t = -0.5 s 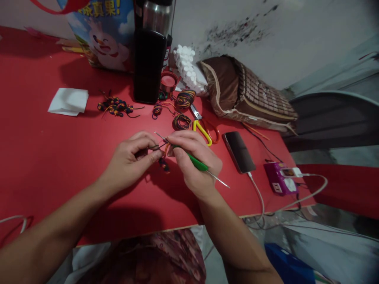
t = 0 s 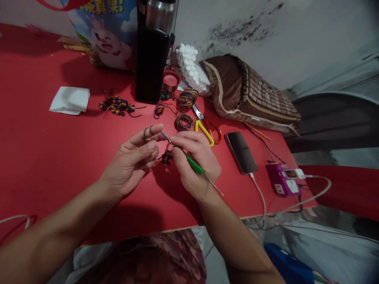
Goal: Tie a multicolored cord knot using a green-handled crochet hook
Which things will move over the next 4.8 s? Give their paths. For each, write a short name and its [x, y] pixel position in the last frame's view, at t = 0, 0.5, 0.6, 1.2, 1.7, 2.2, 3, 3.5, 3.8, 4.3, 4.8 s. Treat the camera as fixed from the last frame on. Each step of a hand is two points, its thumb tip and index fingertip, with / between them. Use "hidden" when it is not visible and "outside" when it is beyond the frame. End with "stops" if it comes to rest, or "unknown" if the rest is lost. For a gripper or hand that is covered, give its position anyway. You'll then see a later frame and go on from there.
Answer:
green-handled crochet hook: [192, 163] [180, 163] [178, 161] [179, 156] [179, 160] [178, 160] [178, 159] [177, 160] [175, 161] [177, 163] [177, 165]
multicolored cord knot with working strand: [167, 155] [161, 151] [160, 151] [158, 154] [155, 153] [156, 155] [155, 155] [154, 157] [154, 158] [153, 159] [152, 157]
left hand: [163, 142]/[160, 127] [165, 149]/[160, 127] [164, 149]/[160, 126] [162, 144]/[157, 126] [160, 144]/[156, 116] [158, 145]/[157, 118] [161, 146]/[154, 112] [162, 147]/[157, 112] [161, 147]/[157, 110] [160, 148]/[155, 109] [159, 146]/[151, 106]
right hand: [174, 148]/[167, 141] [166, 156]/[161, 135] [165, 155]/[159, 134] [166, 149]/[164, 143] [165, 153]/[162, 145] [165, 154]/[162, 144] [167, 152]/[165, 142] [164, 157]/[160, 147] [162, 159]/[158, 149] [164, 161]/[158, 149] [167, 162]/[159, 149]

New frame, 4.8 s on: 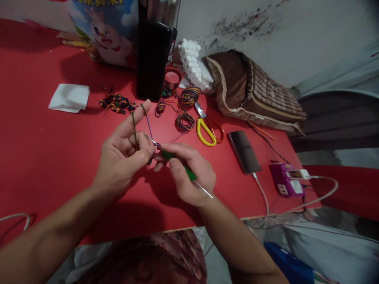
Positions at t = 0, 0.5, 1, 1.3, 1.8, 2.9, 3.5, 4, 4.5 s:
green-handled crochet hook: [179, 165] [179, 169] [182, 165] [180, 165] [178, 168] [184, 165] [186, 161] [189, 158] [173, 173]
multicolored cord knot with working strand: [153, 156] [153, 154] [151, 156] [151, 156] [149, 157] [148, 157] [147, 154] [155, 147] [153, 153]
left hand: [160, 146]/[153, 103] [159, 145]/[154, 105] [158, 147]/[152, 107] [156, 147]/[153, 106] [155, 146]/[151, 106] [156, 147]/[151, 105] [155, 142]/[146, 100] stops
right hand: [169, 162]/[160, 148] [165, 164]/[160, 150] [167, 159]/[161, 150] [165, 160]/[155, 151] [162, 166]/[154, 150] [168, 158]/[156, 149] [171, 157]/[155, 144] [174, 151]/[160, 140] [161, 168]/[152, 149]

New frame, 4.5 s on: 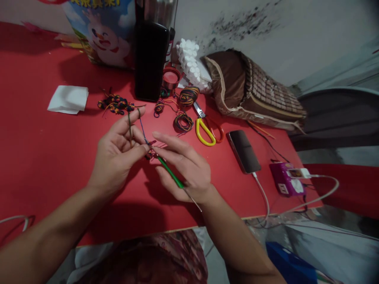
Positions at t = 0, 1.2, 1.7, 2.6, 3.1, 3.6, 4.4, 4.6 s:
green-handled crochet hook: [171, 174] [178, 162] [179, 164] [181, 165] [186, 161] [188, 159] [192, 154] [184, 170]
multicolored cord knot with working strand: [151, 153] [150, 152] [148, 153] [145, 153] [145, 157] [147, 150] [150, 158] [143, 157]
left hand: [154, 142]/[147, 108] [152, 141]/[146, 107] [151, 141]/[144, 108] [148, 142]/[147, 109] [151, 145]/[152, 115] [153, 146]/[157, 112] [152, 160]/[170, 126] [146, 147]/[153, 112]
right hand: [159, 169]/[150, 150] [163, 156]/[150, 146] [164, 159]/[149, 146] [165, 160]/[149, 148] [168, 156]/[150, 149] [169, 153]/[155, 146] [174, 151]/[162, 151] [166, 163]/[150, 154]

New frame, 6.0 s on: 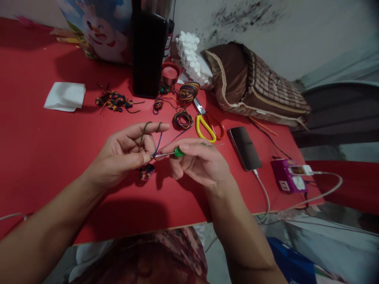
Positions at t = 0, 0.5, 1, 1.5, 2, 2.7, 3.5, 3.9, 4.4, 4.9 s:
green-handled crochet hook: [187, 149] [191, 153] [194, 156] [199, 152] [199, 153] [197, 154] [197, 152] [198, 151] [195, 147] [195, 149]
multicolored cord knot with working strand: [146, 170] [145, 163] [145, 163] [154, 154] [153, 154] [153, 151] [153, 159] [152, 160] [150, 155] [152, 156]
left hand: [156, 156]/[167, 127] [155, 145]/[158, 117] [156, 147]/[159, 120] [157, 147]/[161, 122] [161, 147]/[161, 122] [157, 148]/[159, 125] [160, 154]/[164, 132] [161, 154]/[164, 131] [159, 145]/[159, 121] [160, 147]/[161, 121]
right hand: [177, 147]/[163, 153] [174, 148]/[160, 146] [165, 153]/[159, 145] [168, 146]/[164, 144] [167, 144]/[163, 145] [165, 146]/[158, 148] [165, 150]/[162, 153] [167, 148]/[164, 150] [169, 144]/[166, 142] [171, 143]/[165, 141]

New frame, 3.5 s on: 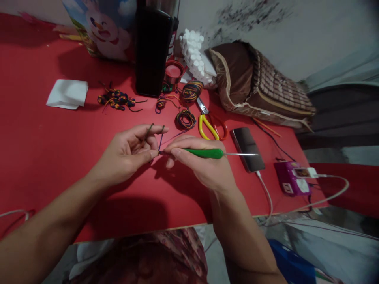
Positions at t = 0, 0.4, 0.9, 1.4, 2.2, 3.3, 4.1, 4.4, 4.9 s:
green-handled crochet hook: [201, 152] [202, 150] [199, 147] [199, 148] [194, 172] [201, 167] [202, 167] [203, 166] [204, 158]
left hand: [162, 153]/[166, 131] [163, 153]/[167, 130] [162, 144]/[162, 119] [163, 146]/[164, 119] [161, 145]/[161, 117] [159, 148]/[164, 120] [159, 147]/[163, 120] [159, 147]/[164, 122] [164, 152]/[170, 127]
right hand: [168, 149]/[165, 152] [170, 147]/[167, 149] [172, 143]/[169, 141] [174, 142]/[168, 140] [167, 158]/[164, 150] [172, 156]/[164, 157] [174, 155]/[165, 157] [174, 155]/[165, 158] [176, 155]/[171, 155]

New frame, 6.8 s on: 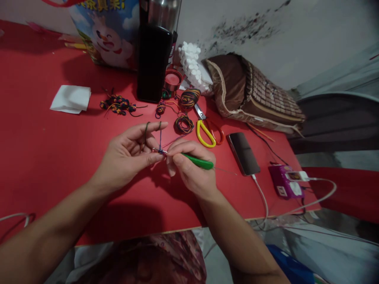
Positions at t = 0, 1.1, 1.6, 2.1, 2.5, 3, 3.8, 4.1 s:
green-handled crochet hook: [194, 161] [183, 173] [183, 177] [179, 183] [183, 173] [187, 154] [195, 153] [196, 153]
left hand: [167, 156]/[166, 124] [169, 155]/[162, 120] [168, 154]/[159, 116] [171, 156]/[161, 114] [169, 154]/[156, 112] [165, 151]/[158, 112] [165, 158]/[163, 115] [165, 158]/[162, 116]
right hand: [173, 157]/[170, 154] [164, 157]/[154, 153] [162, 161]/[152, 155] [157, 166]/[148, 160] [167, 162]/[159, 153] [179, 153]/[171, 142] [188, 152]/[180, 145] [188, 154]/[181, 146]

